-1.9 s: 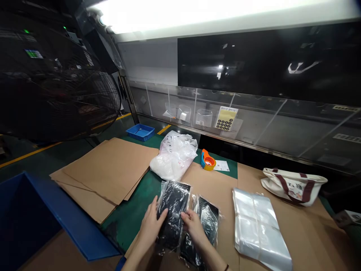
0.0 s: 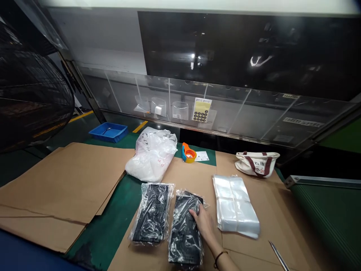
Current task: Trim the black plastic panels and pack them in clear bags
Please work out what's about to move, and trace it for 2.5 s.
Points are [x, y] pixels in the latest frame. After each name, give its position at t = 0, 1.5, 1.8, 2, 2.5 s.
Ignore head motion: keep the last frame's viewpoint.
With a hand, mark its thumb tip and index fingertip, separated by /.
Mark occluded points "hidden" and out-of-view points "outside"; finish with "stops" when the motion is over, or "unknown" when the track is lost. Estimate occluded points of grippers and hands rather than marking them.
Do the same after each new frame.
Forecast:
stack of bagged black panels: [186, 228] [197, 228] [193, 227] [194, 228] [192, 226]
right hand: [192, 208]/[196, 209] [201, 225]/[199, 214] [197, 225]/[199, 229] [202, 222]/[207, 229] [162, 196]/[161, 197]

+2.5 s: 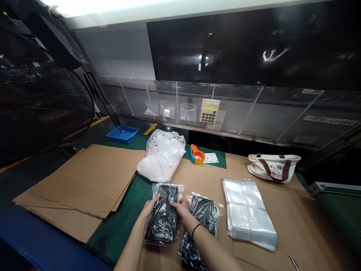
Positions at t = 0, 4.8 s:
stack of bagged black panels: [165, 213] outside

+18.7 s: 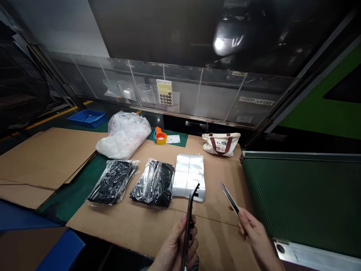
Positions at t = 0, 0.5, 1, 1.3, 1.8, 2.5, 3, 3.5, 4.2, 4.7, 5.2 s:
black slotted plastic panel: [189, 230] [188, 244] [187, 246] [187, 244] [186, 243] [180, 210] [210, 220] [199, 219] [190, 217] [207, 225] [197, 204]
silver utility knife: [232, 203] [227, 214] [225, 242] [228, 225] [224, 235] [228, 222] hidden hidden hidden hidden [227, 219]
left hand: [186, 216]/[194, 220] [187, 225]/[190, 228] [189, 229]/[189, 232] [186, 227]/[189, 230] [186, 223]/[190, 233] [173, 218]/[168, 208] [157, 222]/[171, 211] [155, 208]/[156, 198] [150, 208]/[149, 183] [177, 227]/[176, 196] [183, 220]/[191, 220]
right hand: [238, 215]/[229, 209] [245, 230]/[231, 204] [253, 259]/[231, 228] [254, 247]/[234, 220] [259, 264]/[233, 232] [226, 226]/[230, 216] [246, 216]/[236, 211] [243, 221]/[226, 214] [239, 235]/[222, 214] [244, 231]/[228, 219] [222, 216]/[229, 193]

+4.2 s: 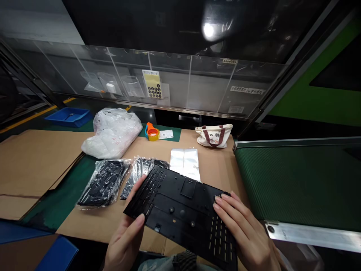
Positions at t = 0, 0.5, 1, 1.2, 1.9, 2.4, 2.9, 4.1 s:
black slotted plastic panel: [183, 214] [202, 219] [191, 199] [187, 197] [201, 209] [208, 215] [187, 209] [185, 200]
left hand: [141, 209]/[139, 182] [171, 225]/[169, 193] [177, 217]/[186, 216] [176, 204]/[183, 201] [175, 185]/[178, 182] [174, 179]/[176, 181] [177, 176]/[174, 178] [166, 183]/[171, 183]
right hand: [233, 226]/[216, 207] [237, 221]/[222, 210] [217, 208]/[223, 184] [210, 216]/[206, 205] unknown

